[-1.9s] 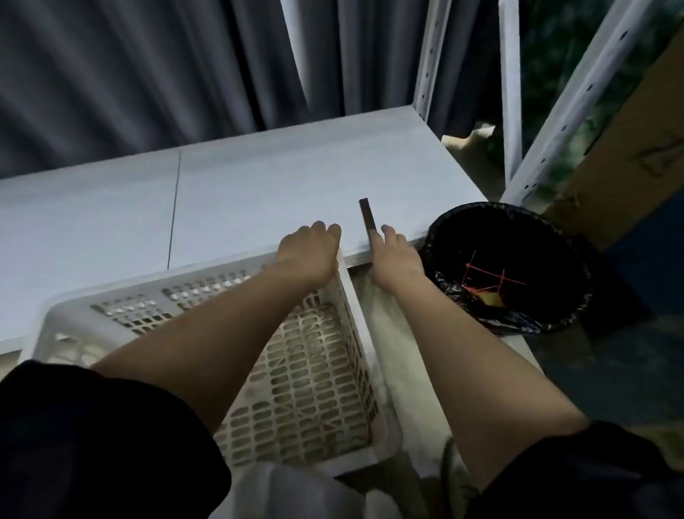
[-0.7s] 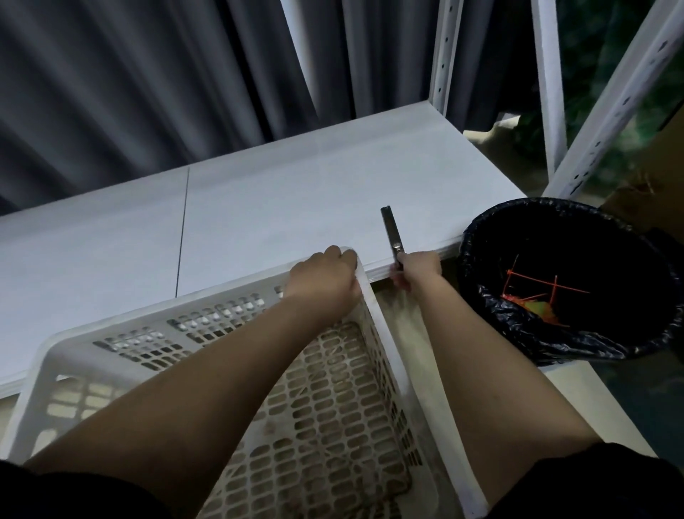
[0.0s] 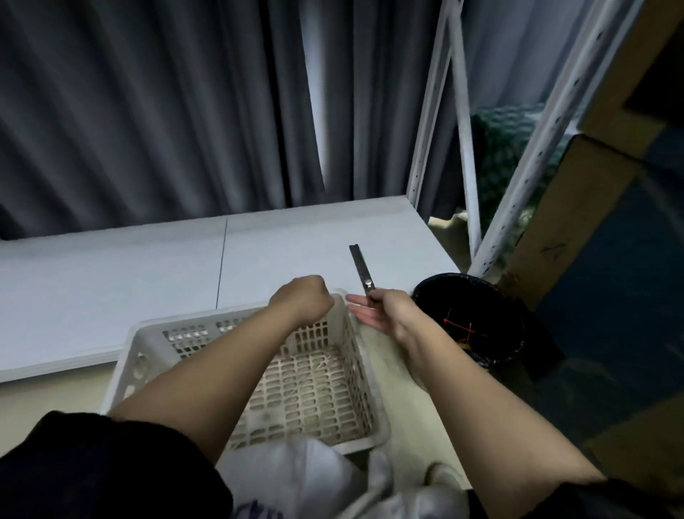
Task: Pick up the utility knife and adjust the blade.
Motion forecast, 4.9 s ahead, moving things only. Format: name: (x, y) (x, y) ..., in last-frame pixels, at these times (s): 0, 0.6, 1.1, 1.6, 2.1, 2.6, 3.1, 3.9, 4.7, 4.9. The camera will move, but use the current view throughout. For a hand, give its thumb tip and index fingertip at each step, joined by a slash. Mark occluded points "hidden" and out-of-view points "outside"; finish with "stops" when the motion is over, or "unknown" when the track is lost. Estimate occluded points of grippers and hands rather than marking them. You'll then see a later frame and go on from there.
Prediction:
metal utility knife: (367, 278) (282, 334) (233, 510) outside outside outside outside outside outside outside
left hand: (324, 292)/(320, 301) (282, 312)/(306, 304) (222, 484)/(290, 493) outside/(283, 513) outside/(218, 473) outside/(216, 484) outside outside/(217, 499) outside outside
right hand: (371, 296)/(360, 294) (291, 380)/(256, 401) outside outside outside outside outside outside outside outside

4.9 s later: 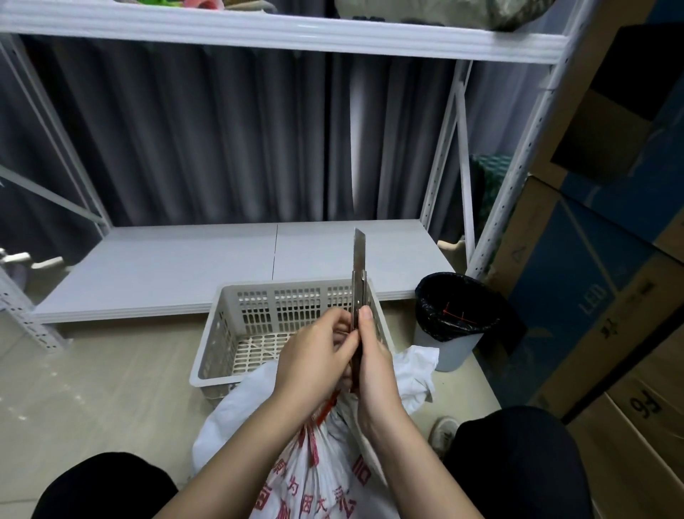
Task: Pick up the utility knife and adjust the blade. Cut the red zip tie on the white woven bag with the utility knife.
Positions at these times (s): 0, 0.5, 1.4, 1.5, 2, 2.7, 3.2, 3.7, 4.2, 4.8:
metal utility knife: (359, 293) (403, 341) (373, 302) (373, 320) (343, 360) (339, 358) (339, 380) (335, 381) (345, 381) (365, 378)
white woven bag with printed text: (326, 460) (326, 463) (323, 469) (320, 470) (290, 481) (272, 470) (281, 454) stops
left hand: (357, 328)/(355, 321) (349, 381)/(290, 339) (321, 357)/(315, 338) (317, 350)/(314, 336) (306, 358)/(263, 337) (276, 340)/(284, 357) (282, 358)/(295, 365) (298, 353)/(307, 363) (295, 359)/(313, 371) (298, 365)/(309, 372)
right hand: (357, 306)/(322, 333) (383, 359)/(384, 352) (348, 337)/(366, 320) (338, 363)/(362, 342) (293, 407)/(332, 376) (294, 379)/(325, 377) (294, 394)/(314, 392) (306, 379)/(307, 387) (304, 386)/(327, 392) (350, 379)/(337, 395)

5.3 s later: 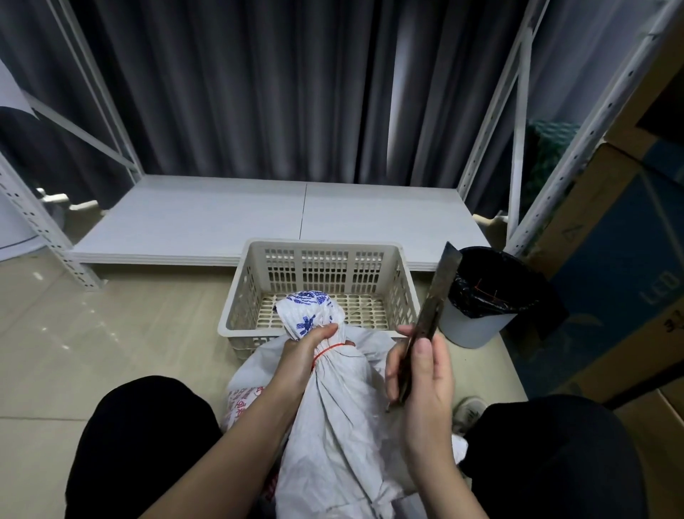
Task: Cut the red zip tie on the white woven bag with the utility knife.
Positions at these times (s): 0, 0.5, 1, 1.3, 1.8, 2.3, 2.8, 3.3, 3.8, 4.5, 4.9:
metal utility knife: (425, 323) (358, 390) (365, 404) (365, 406) (368, 404) (360, 401) (356, 396) (350, 386) (355, 388) (353, 388) (362, 379)
right hand: (413, 337)/(389, 336) (360, 401)/(360, 420) (371, 412)/(364, 431) (371, 412)/(368, 430) (373, 409)/(366, 425) (365, 410)/(360, 428) (360, 407)/(354, 427) (354, 386)/(359, 416) (356, 374)/(362, 414) (349, 380)/(362, 425) (359, 361)/(372, 405)

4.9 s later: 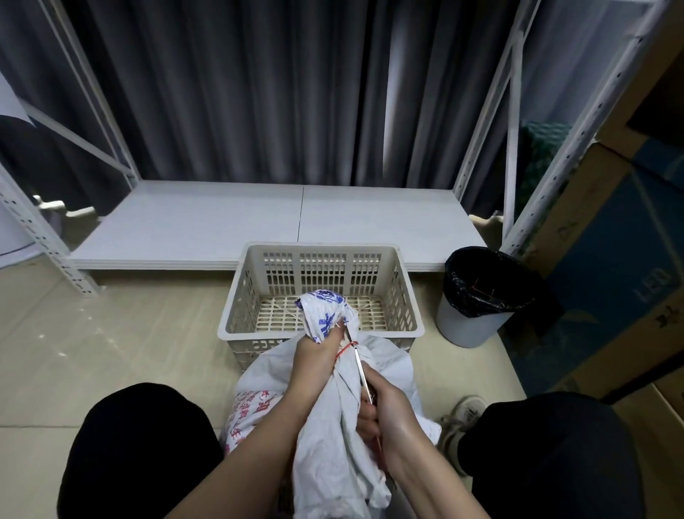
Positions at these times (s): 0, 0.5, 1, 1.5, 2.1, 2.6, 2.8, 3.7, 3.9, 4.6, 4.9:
metal utility knife: (362, 378) (353, 381) (359, 371) (357, 359) (357, 386) (388, 350) (378, 325) (394, 332) (394, 331) (444, 282) (510, 269)
white woven bag with printed text: (328, 426) (325, 428) (330, 424) (332, 423) (324, 428) (347, 413) (346, 412) (338, 416) (342, 419) (359, 395) (359, 395)
red zip tie: (345, 348) (345, 348) (345, 348) (345, 348) (345, 348) (345, 348) (345, 348) (282, 417) (272, 396) (401, 196) (526, 195)
left hand: (339, 319)/(346, 333) (338, 323)/(345, 331) (339, 317)/(345, 328) (336, 317)/(340, 333) (334, 326)/(340, 336) (326, 315)/(328, 317) (337, 317)/(336, 312) (303, 391)/(321, 355) (289, 382)/(304, 371) (369, 211)/(377, 212) (462, 224)/(467, 233)
right hand: (359, 361)/(373, 403) (348, 376)/(363, 419) (358, 358)/(362, 394) (363, 349)/(361, 383) (352, 375)/(369, 418) (388, 320)/(357, 357) (369, 333)/(363, 352) (369, 346)/(392, 360) (369, 345)/(388, 357) (427, 275)/(435, 288) (501, 272)/(507, 270)

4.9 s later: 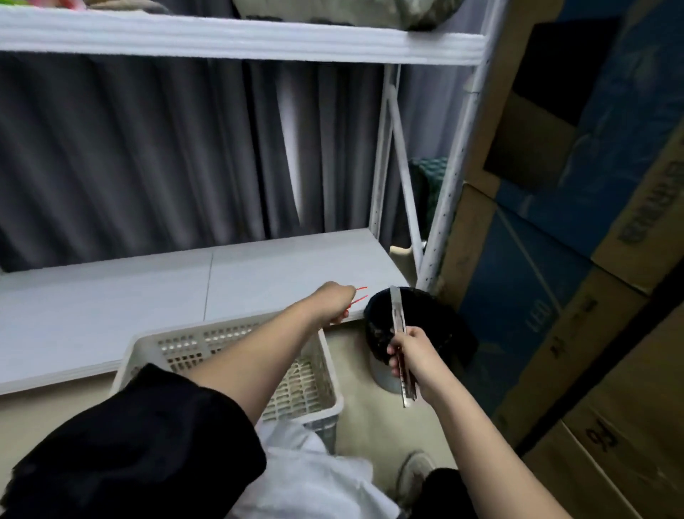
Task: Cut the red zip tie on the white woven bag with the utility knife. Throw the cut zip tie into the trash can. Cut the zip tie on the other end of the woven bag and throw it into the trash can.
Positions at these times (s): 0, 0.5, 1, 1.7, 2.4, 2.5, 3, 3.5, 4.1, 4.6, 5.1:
metal utility knife: (401, 337) (426, 322) (425, 323) (421, 349) (368, 339) (355, 322) (265, 358) (336, 327) (321, 334) (339, 325) (325, 345)
white woven bag with printed text: (305, 476) (305, 476) (305, 476) (285, 499) (261, 429) (259, 425) (257, 431) (265, 429) (267, 434) stops
red zip tie: (355, 300) (414, 291) (416, 300) hidden hidden hidden hidden hidden hidden hidden hidden
left hand: (346, 295)/(351, 306) (401, 315)/(403, 318) (399, 316)/(395, 322) (311, 410)/(315, 391) (237, 304)/(248, 255) (279, 305)/(271, 298) (265, 322)/(269, 324) (272, 331)/(267, 308) (264, 323)/(285, 347) (269, 324)/(262, 337) (265, 317)/(261, 328)
right hand: (393, 340)/(397, 339) (418, 323)/(421, 313) (416, 328)/(417, 318) (400, 362)/(403, 364) (330, 370)/(348, 354) (320, 372)/(330, 344) (256, 424)/(245, 398) (303, 333)/(306, 356) (280, 353)/(291, 365) (326, 326)/(323, 347) (285, 374)/(313, 365)

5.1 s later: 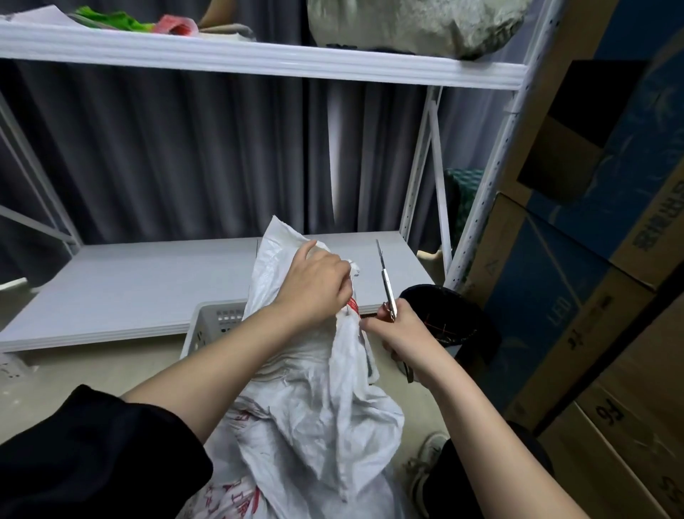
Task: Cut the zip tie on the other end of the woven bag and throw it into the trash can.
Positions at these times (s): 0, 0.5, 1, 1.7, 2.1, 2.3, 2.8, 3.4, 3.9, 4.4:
metal utility knife: (391, 301) (399, 292) (396, 300) (390, 306) (375, 299) (370, 302) (374, 304) (396, 302) (390, 277) (405, 239)
white woven bag with printed text: (310, 396) (297, 396) (296, 402) (302, 405) (301, 405) (299, 406) (301, 402) (305, 402) (313, 397) (304, 397)
left hand: (346, 277)/(340, 286) (337, 285)/(330, 289) (347, 285)/(338, 291) (351, 287)/(351, 284) (345, 287)/(340, 289) (344, 282)/(341, 287) (341, 270)/(337, 274) (338, 276)/(336, 277) (356, 347)/(356, 279) (297, 303)/(298, 288)
right hand: (360, 319)/(381, 315) (405, 298)/(395, 301) (407, 302)/(399, 323) (397, 296)/(374, 301) (395, 297)/(374, 301) (394, 295)/(376, 304) (387, 293)/(377, 303) (370, 327)/(390, 317) (373, 299)/(384, 295) (392, 247)/(393, 258)

